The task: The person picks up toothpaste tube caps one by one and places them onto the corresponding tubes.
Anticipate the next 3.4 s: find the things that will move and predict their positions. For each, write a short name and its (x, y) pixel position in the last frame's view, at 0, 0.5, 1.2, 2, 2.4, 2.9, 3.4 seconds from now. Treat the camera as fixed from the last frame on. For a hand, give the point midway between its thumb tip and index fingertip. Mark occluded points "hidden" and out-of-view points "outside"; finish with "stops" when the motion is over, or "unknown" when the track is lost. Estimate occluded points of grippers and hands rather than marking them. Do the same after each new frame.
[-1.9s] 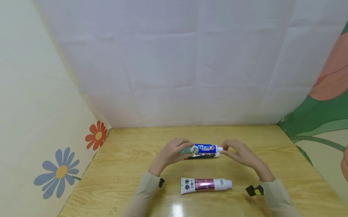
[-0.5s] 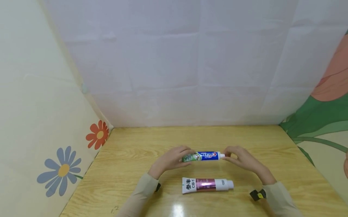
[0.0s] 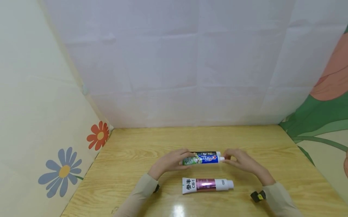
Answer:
blue and green Crest toothpaste tube: (201, 160) (201, 162) (202, 164) stops
small white toothpaste cap: (222, 159) (222, 161) (222, 164) stops
left hand: (186, 162) (186, 164) (186, 167) stops
right hand: (216, 160) (215, 163) (217, 166) stops

